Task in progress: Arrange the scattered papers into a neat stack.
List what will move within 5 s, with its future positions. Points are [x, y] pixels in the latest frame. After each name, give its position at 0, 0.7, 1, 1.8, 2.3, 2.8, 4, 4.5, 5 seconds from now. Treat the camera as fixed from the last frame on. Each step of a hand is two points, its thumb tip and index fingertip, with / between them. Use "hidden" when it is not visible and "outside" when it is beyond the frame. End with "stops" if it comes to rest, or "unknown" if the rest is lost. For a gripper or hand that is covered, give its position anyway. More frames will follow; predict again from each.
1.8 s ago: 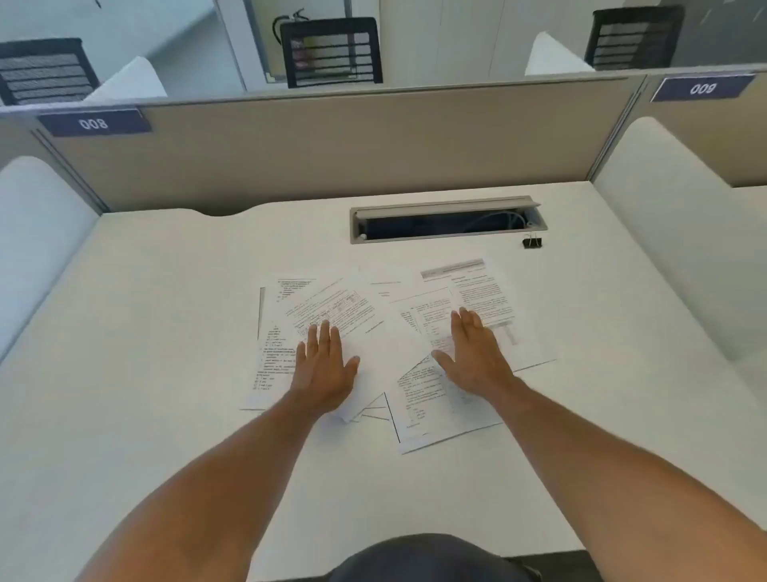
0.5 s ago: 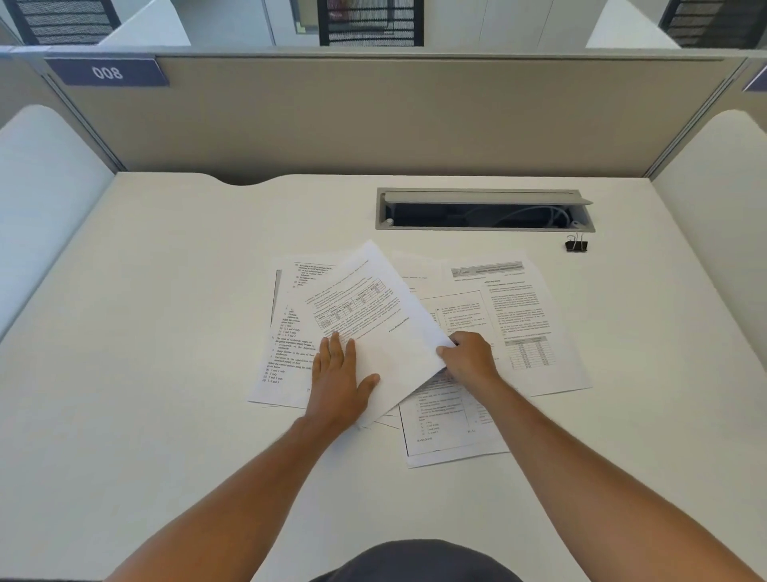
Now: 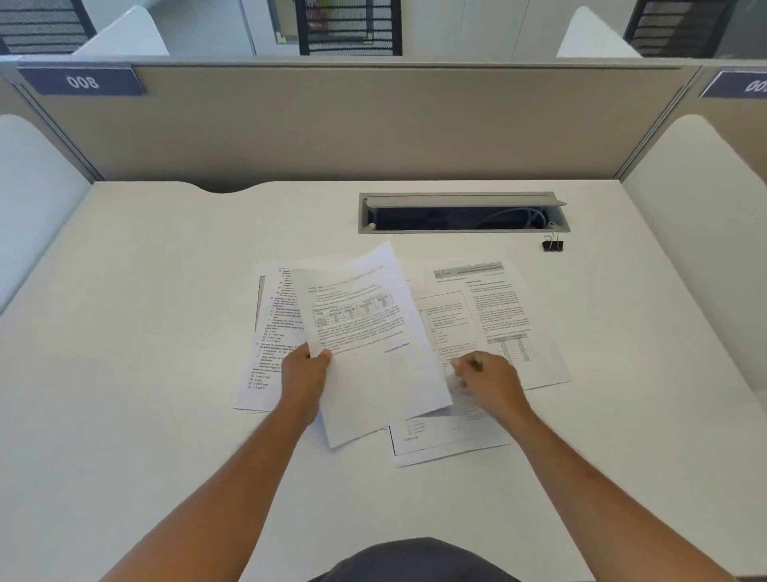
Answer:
printed sheet with grey header and table: [494, 322] [497, 313] [494, 277] [397, 354] [394, 358] [391, 358] [386, 361] [395, 360] [410, 343]
half-printed sheet with small table: [369, 344] [382, 362] [382, 362] hidden hidden hidden hidden hidden hidden
white sheet with boxed text: [451, 360] [451, 360] [451, 360] [451, 360] [466, 345] [462, 350] hidden hidden hidden
left hand: [326, 354]/[331, 340] [334, 362]/[340, 351] [336, 364]/[340, 353] [332, 346]/[351, 355] [347, 368]/[352, 352] [348, 370]/[353, 355] [349, 370]/[346, 359] [356, 363]/[354, 354] [378, 361]/[372, 339]
right hand: [456, 362]/[456, 370] [513, 357]/[535, 354] [553, 289]/[547, 292] [453, 383]/[446, 377] [459, 372]/[490, 364] [470, 364]/[483, 345] [457, 376]/[485, 365] [466, 360]/[464, 352] [473, 337]/[458, 346]

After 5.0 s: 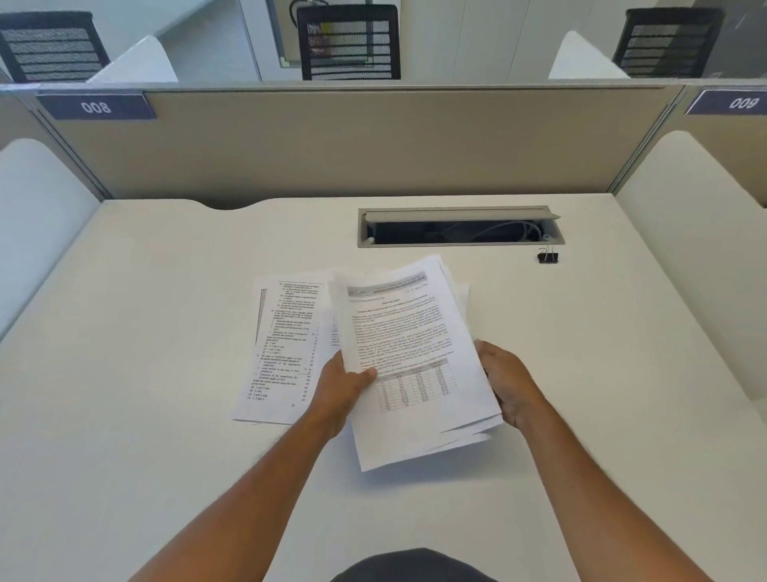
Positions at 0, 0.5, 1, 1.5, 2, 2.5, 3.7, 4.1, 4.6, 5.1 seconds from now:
printed sheet with grey header and table: [407, 354] [413, 292] [401, 304] [410, 298] [401, 353] [384, 360] [389, 354] [432, 339] [408, 349] [422, 349]
left hand: [375, 372]/[370, 350] [362, 317]/[339, 290] [365, 336]/[347, 313] [349, 319]/[347, 324] [332, 364]/[313, 345] [335, 367]/[316, 343] [329, 368]/[319, 346] [349, 355]/[337, 338] [357, 368]/[344, 339] [358, 371]/[353, 346]
right hand: [468, 347]/[454, 357] [456, 308]/[457, 288] [434, 333]/[432, 317] [450, 311]/[450, 302] [435, 355]/[435, 356] [419, 360]/[422, 349] [431, 361]/[420, 346] [470, 356]/[464, 341] [451, 358]/[450, 359] [461, 361]/[456, 355]

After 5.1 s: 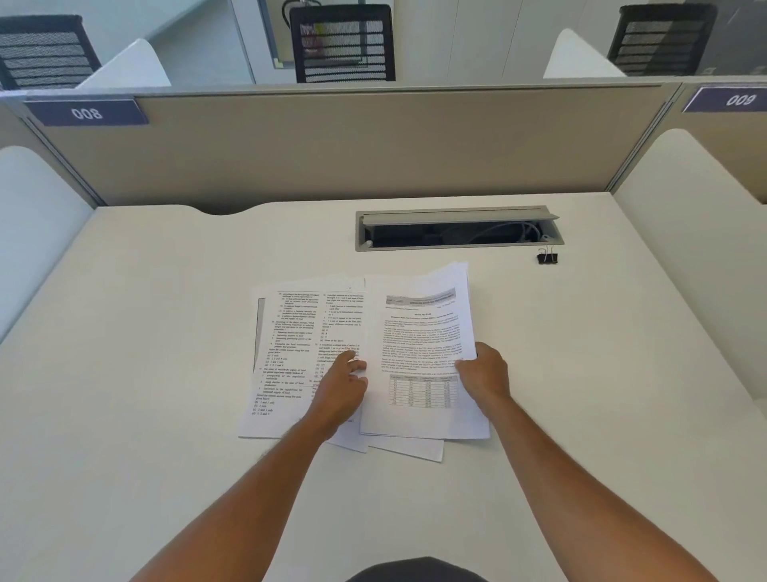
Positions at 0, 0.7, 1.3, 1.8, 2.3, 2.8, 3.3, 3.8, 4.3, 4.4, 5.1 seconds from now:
printed sheet with grey header and table: [423, 354] [403, 335] [371, 363] [362, 366] [341, 362] [349, 364] [375, 394] [378, 288] [385, 316] [385, 316] [378, 299]
white sheet with two text columns: [310, 360] [305, 360] [267, 364] [246, 368] hidden hidden hidden hidden hidden hidden hidden
left hand: [358, 377]/[353, 352] [309, 377]/[267, 362] [288, 377]/[264, 368] [284, 359]/[281, 376] [296, 376]/[300, 360] [301, 382]/[307, 363] [338, 398]/[344, 385] [326, 309]/[317, 287] [351, 334]/[330, 307] [350, 334]/[333, 307] [324, 322]/[331, 302]
right hand: [463, 365]/[458, 359] [443, 358]/[438, 345] [414, 372]/[409, 362] [403, 372]/[402, 362] [387, 355]/[397, 361] [393, 342]/[413, 331] [411, 374]/[407, 356] [430, 297]/[432, 281] [424, 319]/[428, 295] [423, 319]/[427, 297] [429, 310]/[426, 290]

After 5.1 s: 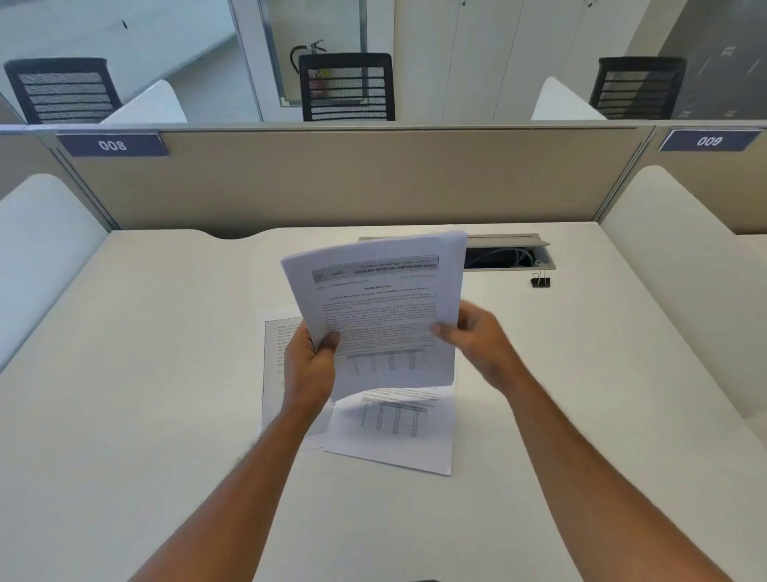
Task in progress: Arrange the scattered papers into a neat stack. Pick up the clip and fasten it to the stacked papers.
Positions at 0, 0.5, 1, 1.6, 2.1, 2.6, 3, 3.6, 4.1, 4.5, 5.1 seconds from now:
printed sheet with grey header and table: [382, 316] [395, 338] [402, 382] [399, 381] [398, 380] [400, 376] [399, 381] [390, 357] [388, 386] [386, 391] [388, 379]
grey printed sheet: [278, 374] [278, 374] [278, 374] [278, 374] [278, 374] [278, 374] [278, 374] [301, 365] hidden hidden hidden
left hand: [331, 337]/[338, 317] [346, 367]/[350, 358] [357, 385]/[354, 376] [356, 387]/[352, 373] [352, 395]/[349, 376] [362, 392]/[361, 372] [354, 390]/[344, 367] [307, 404]/[294, 383] [332, 395]/[331, 375] [337, 399]/[332, 374] [345, 369]/[332, 361]
right hand: [430, 326]/[427, 307] [437, 373]/[442, 386] [434, 416]/[434, 414] [430, 408]/[428, 407] [432, 409]/[430, 411] [430, 407]/[427, 410] [437, 398]/[452, 385] [433, 380]/[425, 367] [432, 399]/[435, 394] [422, 388]/[439, 371] [433, 392]/[425, 373]

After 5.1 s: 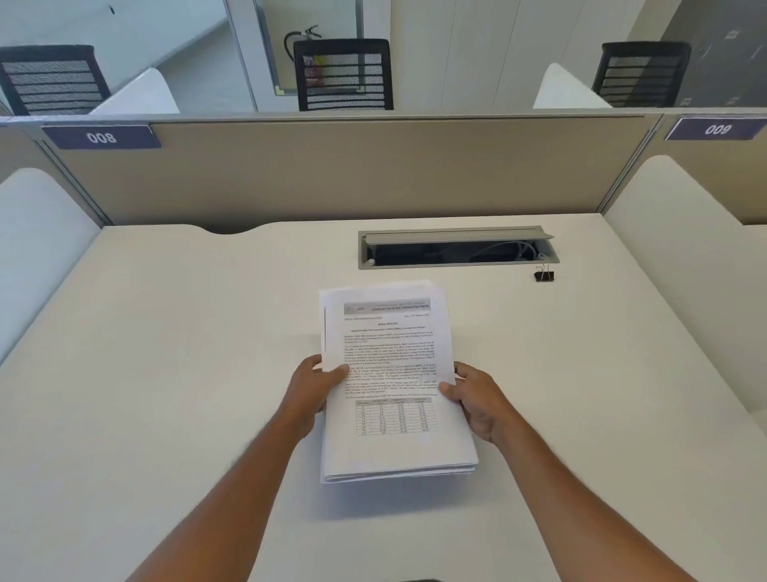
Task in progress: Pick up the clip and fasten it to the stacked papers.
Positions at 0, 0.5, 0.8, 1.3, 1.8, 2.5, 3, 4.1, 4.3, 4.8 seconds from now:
printed sheet with grey header and table: [392, 378] [394, 315] [403, 336] [401, 333] [395, 334] [414, 329] [399, 336] [393, 348] [394, 353] [390, 345]
left hand: [347, 369]/[335, 360] [342, 333]/[348, 320] [357, 349]/[350, 331] [355, 352]/[358, 339] [343, 363]/[349, 351] [329, 325]/[333, 327] [316, 342]/[320, 334] [322, 390]/[327, 392] [324, 392]/[329, 394] [324, 394]/[327, 383]
right hand: [438, 390]/[430, 371] [448, 343]/[443, 324] [438, 345]/[442, 321] [436, 342]/[433, 325] [437, 340]/[436, 320] [475, 290]/[457, 287] [477, 335]/[470, 325] [461, 372]/[454, 371] [461, 377]/[455, 379] [468, 362]/[457, 348]

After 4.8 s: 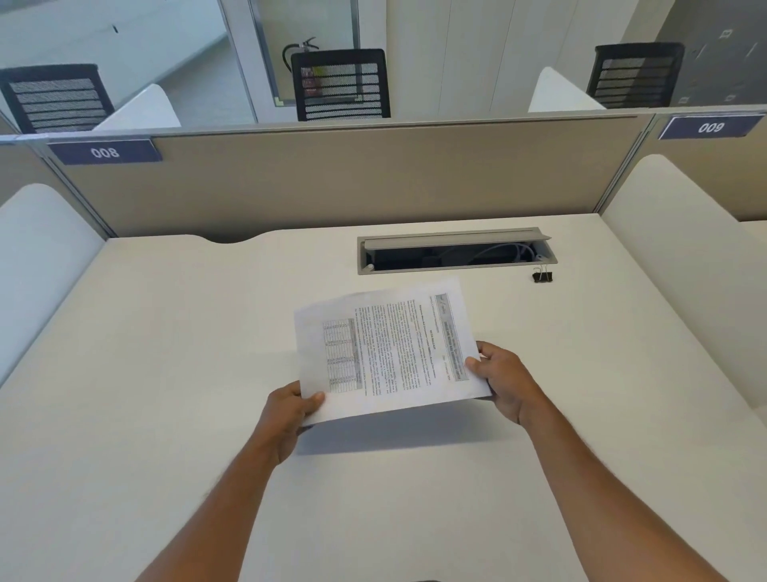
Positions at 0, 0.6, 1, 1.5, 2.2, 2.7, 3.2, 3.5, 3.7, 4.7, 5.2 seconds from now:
printed sheet with grey header and table: [388, 348] [362, 340] [371, 325] [394, 341] [402, 344] [400, 341] [397, 359] [406, 350] [403, 342] [397, 332] [396, 330]
left hand: [324, 398]/[327, 387] [355, 365]/[343, 344] [343, 346]/[348, 326] [352, 357]/[356, 358] [337, 350]/[337, 362] [316, 341]/[321, 329] [325, 377]/[334, 376] [314, 346]/[323, 349] [318, 316]/[330, 322] [351, 333]/[356, 326] [356, 341]/[358, 332]
right hand: [466, 364]/[455, 350] [423, 399]/[417, 373] [447, 351]/[472, 320] [440, 348]/[434, 334] [445, 297]/[445, 250] [476, 326]/[470, 322] [458, 370]/[456, 360] [479, 329]/[481, 309] [453, 330]/[443, 314] [438, 339]/[434, 328] [434, 348]/[428, 340]

